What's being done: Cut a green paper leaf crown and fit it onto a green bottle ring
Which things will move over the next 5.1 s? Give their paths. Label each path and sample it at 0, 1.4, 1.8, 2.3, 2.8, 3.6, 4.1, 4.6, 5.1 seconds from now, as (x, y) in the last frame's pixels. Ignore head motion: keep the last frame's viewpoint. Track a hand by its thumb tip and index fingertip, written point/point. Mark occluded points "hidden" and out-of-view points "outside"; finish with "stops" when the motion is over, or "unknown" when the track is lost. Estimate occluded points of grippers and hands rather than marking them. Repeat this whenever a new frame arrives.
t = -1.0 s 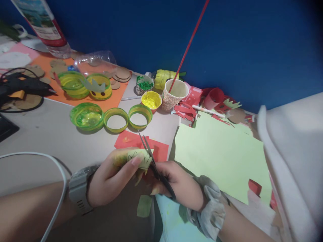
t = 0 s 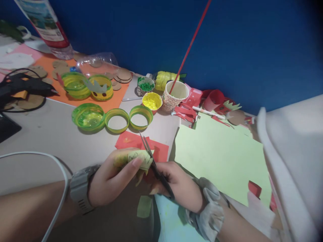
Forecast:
small green paper with zigzag outline: (141, 159) (137, 153) (137, 149) (138, 147) (142, 146) (144, 143) (145, 144) stops
left hand: (142, 155)/(140, 179) (147, 156)/(140, 179) (140, 152)/(137, 181) (136, 147)/(132, 175) (131, 145)/(131, 165) (134, 147)/(134, 172) stops
right hand: (144, 190)/(154, 186) (144, 191)/(159, 186) (144, 192)/(156, 187) (143, 191)/(159, 186) (142, 192)/(160, 188) (144, 193)/(157, 189) (144, 194)/(159, 188) stops

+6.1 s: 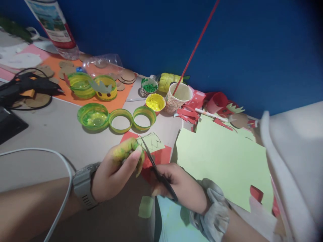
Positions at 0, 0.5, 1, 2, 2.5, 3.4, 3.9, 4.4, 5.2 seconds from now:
left hand: (139, 148)/(138, 168) (140, 149)/(137, 170) (141, 150)/(137, 172) (142, 149)/(136, 170) (141, 148)/(138, 166) (142, 149)/(141, 162) stops

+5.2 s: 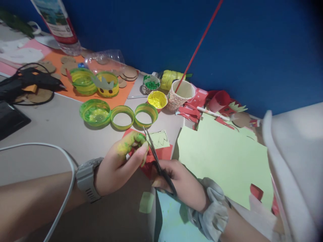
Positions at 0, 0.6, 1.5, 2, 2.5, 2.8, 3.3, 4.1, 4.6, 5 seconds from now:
left hand: (144, 144)/(143, 158) (145, 145)/(143, 159) (145, 145)/(144, 158) (145, 145)/(143, 160) (145, 147)/(142, 162) stops

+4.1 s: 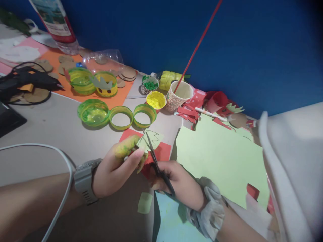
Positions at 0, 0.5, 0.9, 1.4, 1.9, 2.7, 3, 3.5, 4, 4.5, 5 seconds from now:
small green paper with zigzag outline: (150, 141) (152, 141) (152, 142) (152, 142) (152, 143) (152, 141) (151, 142) (153, 144) (156, 147) stops
right hand: (146, 187)/(159, 185) (150, 189)/(161, 185) (151, 188)/(161, 185) (148, 187)/(162, 185) (146, 188)/(158, 186) (145, 185)/(159, 187) (144, 185)/(159, 185) (148, 189)/(159, 185) (154, 191)/(163, 184) (152, 188)/(159, 184) (151, 187)/(160, 184)

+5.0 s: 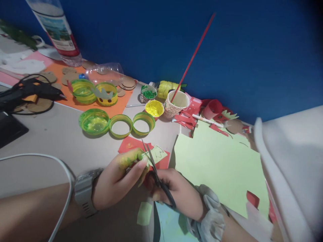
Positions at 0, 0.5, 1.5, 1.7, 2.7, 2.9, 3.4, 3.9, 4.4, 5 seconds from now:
black-handled scissors: (155, 171) (155, 172) (160, 168) (168, 160) (187, 155) (175, 159) (161, 172) (158, 174) stops
small green paper with zigzag outline: (154, 156) (154, 156) (142, 140) (153, 154) (159, 161) (149, 152) (147, 149) (154, 156) (154, 159) (153, 156)
left hand: (146, 158)/(140, 178) (146, 158)/(141, 179) (135, 144)/(135, 155) (145, 153)/(144, 168) (152, 167)/(154, 178) (143, 161)/(146, 164) (142, 159)/(144, 176) (148, 162)/(146, 182) (148, 164)/(145, 185) (149, 161)/(144, 185)
right hand: (150, 197)/(159, 193) (149, 197)/(158, 193) (154, 190)/(154, 189) (163, 177)/(157, 182) (168, 162)/(164, 167) (169, 171)/(159, 181) (159, 201)/(150, 193) (151, 202)/(154, 192) (150, 202)/(154, 193) (150, 200)/(152, 195)

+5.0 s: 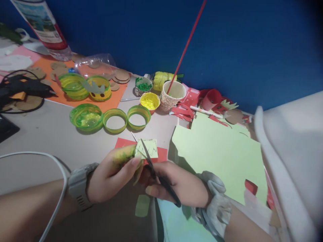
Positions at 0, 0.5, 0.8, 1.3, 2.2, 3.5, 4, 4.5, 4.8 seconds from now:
right hand: (145, 193)/(147, 188) (148, 194)/(162, 185) (147, 190)/(162, 185) (152, 188)/(162, 184) (152, 186)/(156, 188) (150, 186)/(153, 187) (154, 192)/(154, 189) (151, 186)/(157, 188) (149, 186)/(155, 187)

